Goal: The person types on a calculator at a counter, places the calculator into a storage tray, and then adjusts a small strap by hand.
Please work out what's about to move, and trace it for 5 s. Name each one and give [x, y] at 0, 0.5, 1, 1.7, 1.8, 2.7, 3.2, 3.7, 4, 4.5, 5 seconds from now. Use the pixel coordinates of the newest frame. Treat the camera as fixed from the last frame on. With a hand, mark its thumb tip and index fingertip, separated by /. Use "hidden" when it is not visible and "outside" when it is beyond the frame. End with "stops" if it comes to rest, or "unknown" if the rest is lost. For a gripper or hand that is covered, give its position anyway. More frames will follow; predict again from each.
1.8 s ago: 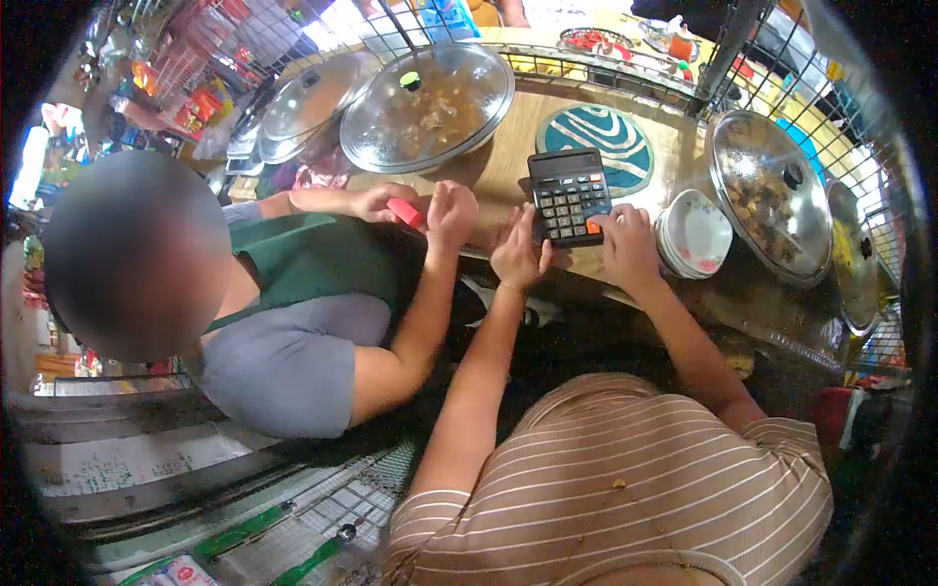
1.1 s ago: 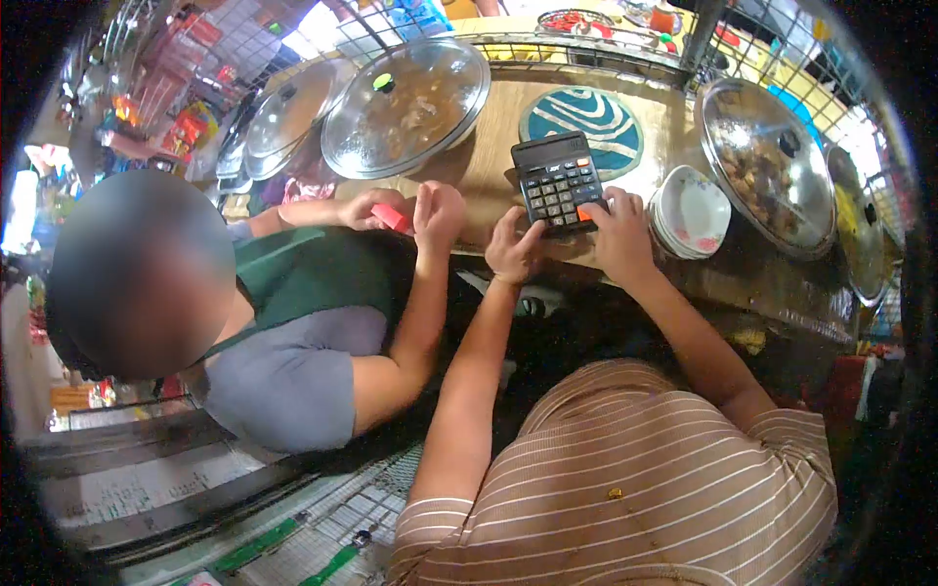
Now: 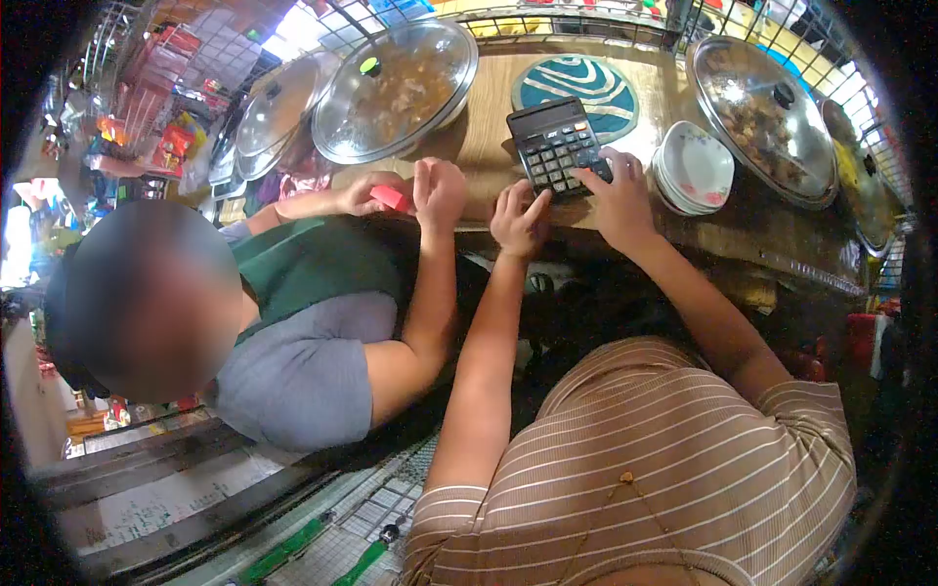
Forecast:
left hand: [543, 205]/[551, 190] [535, 204]/[539, 189] [538, 203]/[531, 187] stops
right hand: [592, 194]/[576, 172] [603, 200]/[598, 171] [596, 207]/[600, 172] [599, 208]/[596, 176] [597, 208]/[593, 175] [596, 209]/[594, 185] [594, 209]/[594, 181] [591, 207]/[589, 177] stops

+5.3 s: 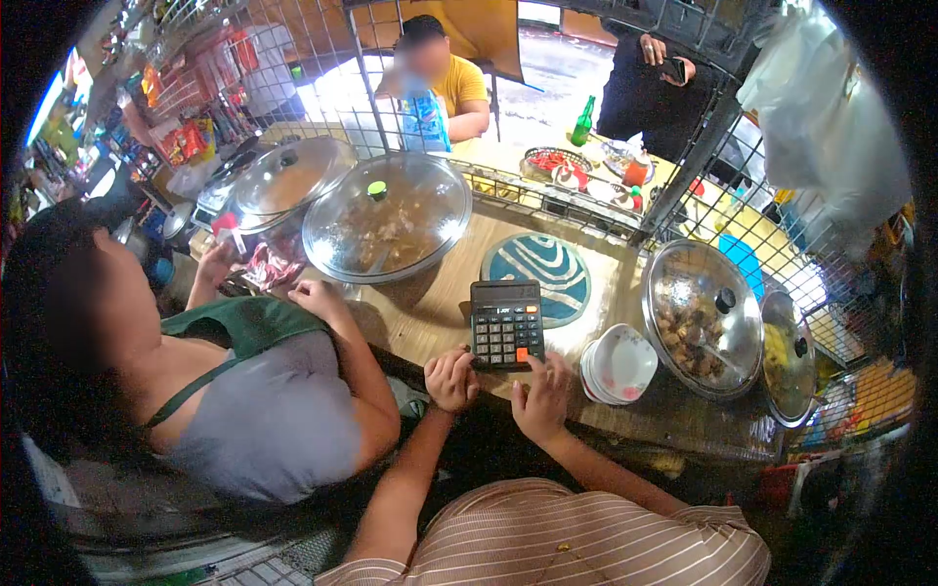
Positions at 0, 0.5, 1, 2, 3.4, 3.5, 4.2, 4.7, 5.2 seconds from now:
left hand: [477, 371]/[468, 352] [478, 372]/[467, 350] [448, 322]/[451, 318] [451, 325]/[456, 334] [457, 320]/[457, 336] [460, 318]/[458, 337] [470, 331]/[464, 341] stops
right hand: [519, 385]/[532, 357] [521, 350]/[548, 321] [520, 352]/[540, 324] [513, 356]/[532, 324] [523, 354]/[537, 326] [521, 353]/[535, 326] [530, 354]/[540, 323] [532, 365]/[529, 348] [496, 376]/[492, 363]

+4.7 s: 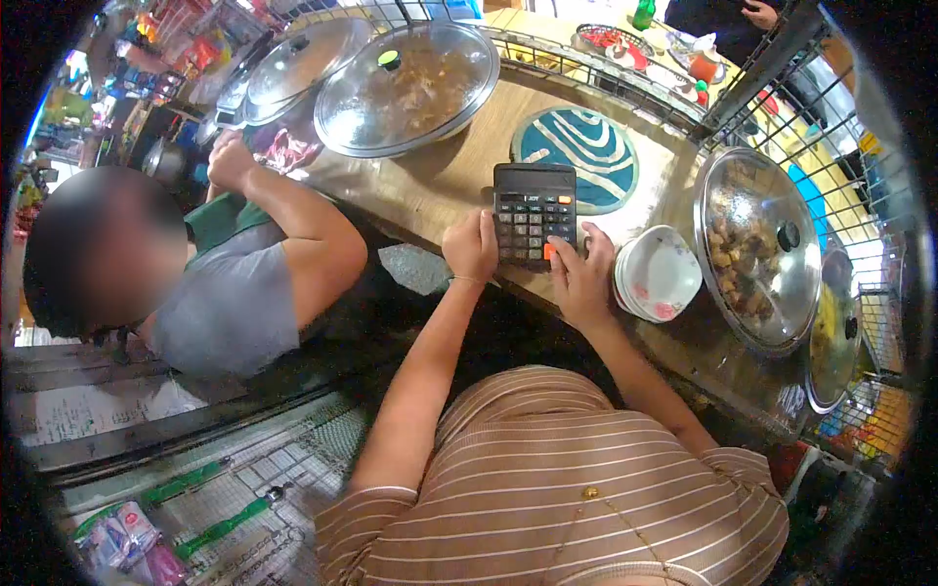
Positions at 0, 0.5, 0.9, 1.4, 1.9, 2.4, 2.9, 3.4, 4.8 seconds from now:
black desktop calculator: [535, 214] [535, 211] [536, 214] [535, 212] [537, 215] [537, 215] [534, 215] [492, 239] [123, 270]
left hand: [485, 212]/[487, 221] [487, 212]/[489, 221] [486, 212]/[487, 224] [488, 212]/[490, 220] [490, 213]/[491, 222] [491, 215]/[489, 225] [479, 322]/[472, 300] [426, 405]/[424, 402] [122, 299]/[127, 304]
right hand: [557, 257]/[555, 236] [513, 264]/[510, 248] [525, 271]/[525, 259] [518, 269]/[516, 256] [550, 290]/[560, 273] [549, 296]/[555, 280] [540, 169]/[560, 134] [502, 193]/[493, 183] [216, 172]/[219, 176]

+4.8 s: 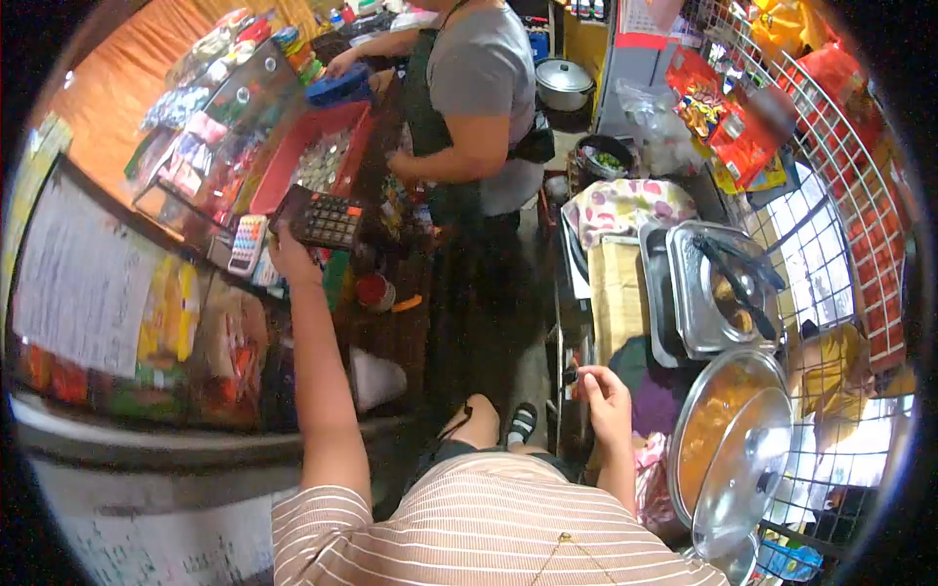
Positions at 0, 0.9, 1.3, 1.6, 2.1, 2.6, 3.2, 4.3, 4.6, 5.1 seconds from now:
black desktop calculator: [319, 218] [318, 174] [319, 170] [319, 170] hidden hidden hidden hidden hidden hidden
small black strap: [572, 375] hidden hidden hidden hidden hidden hidden outside hidden hidden
left hand: [278, 220]/[281, 221] [292, 182]/[294, 189] [275, 141]/[277, 143] [414, 191]/[417, 188] [548, 404]/[534, 398] [568, 509]/[560, 498] outside unknown
right hand: [587, 375]/[580, 372] [495, 274]/[499, 270] [510, 315]/[516, 312] [526, 422]/[529, 422] [517, 529]/[513, 530] [460, 546]/[454, 543] outside outside outside outside

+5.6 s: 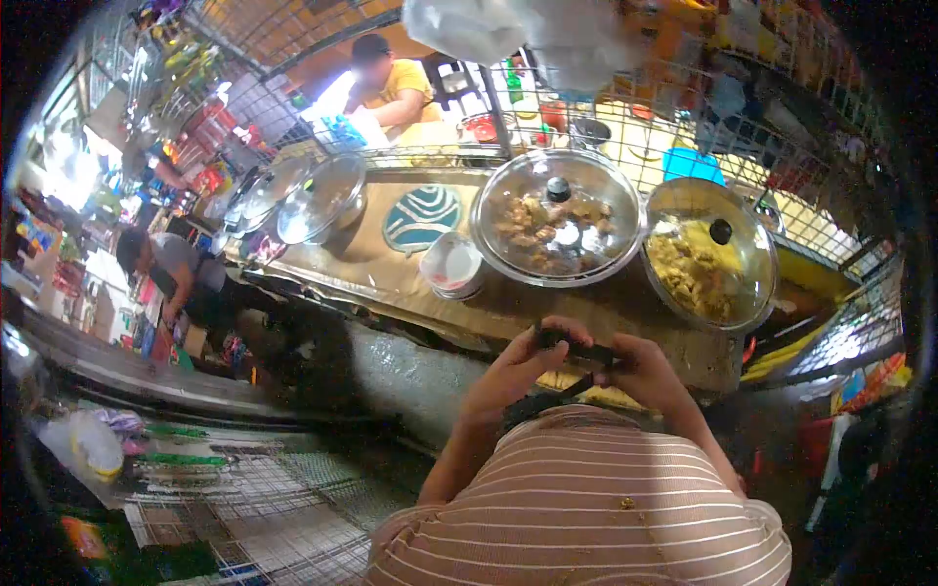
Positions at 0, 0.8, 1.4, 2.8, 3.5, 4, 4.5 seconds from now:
small black strap: [576, 349] [470, 346] [441, 379] [448, 392] [438, 392] [444, 399] [438, 390]
left hand: [564, 347]/[577, 336] [475, 353]/[477, 340] [445, 386]/[429, 364] [452, 405]/[437, 379] [443, 395]/[439, 394] [441, 399]/[444, 399] [437, 394]/[439, 393]
right hand: [597, 379]/[601, 367] [491, 383]/[484, 364] [452, 375]/[447, 370] [452, 397]/[445, 396] [445, 388]/[440, 386] [452, 399]/[436, 392] [447, 393]/[429, 385]

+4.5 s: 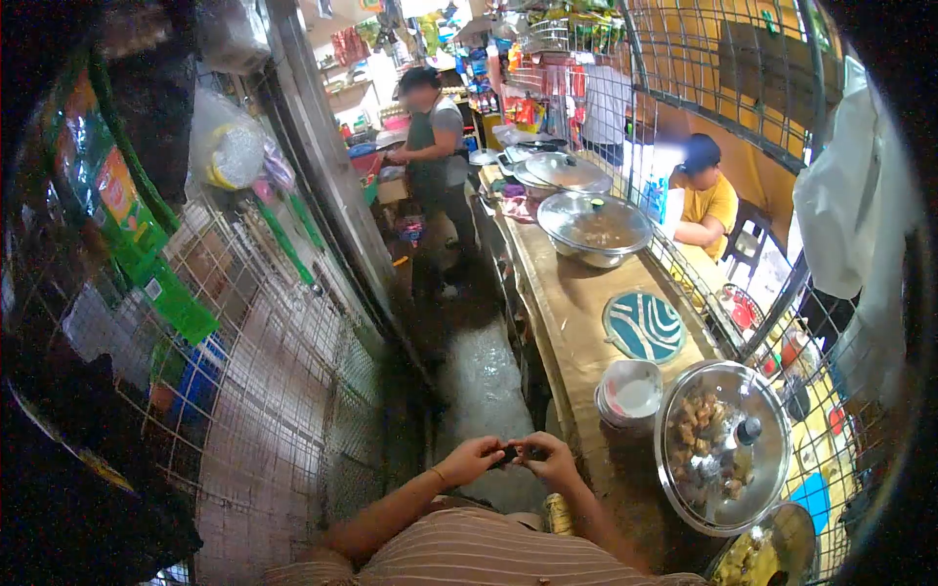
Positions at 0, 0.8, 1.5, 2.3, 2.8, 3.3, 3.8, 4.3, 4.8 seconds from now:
small black strap: [510, 453] [517, 447] [524, 442] [520, 445] [523, 444] [519, 442] [523, 435] [528, 433] [533, 436]
left hand: [505, 454]/[506, 454] [517, 449]/[515, 436] [523, 450]/[514, 443] [518, 436]/[516, 452] [520, 442]/[521, 452] [520, 431]/[524, 446] [518, 429]/[524, 434] [524, 430]/[528, 428] [528, 432]/[528, 430]
right hand: [512, 462]/[510, 443] [521, 452]/[519, 440] [527, 448]/[524, 441] [524, 450]/[522, 443] [521, 450]/[522, 441] [526, 450]/[527, 437] [531, 445]/[532, 433] [532, 446]/[531, 429] [538, 447]/[539, 433]

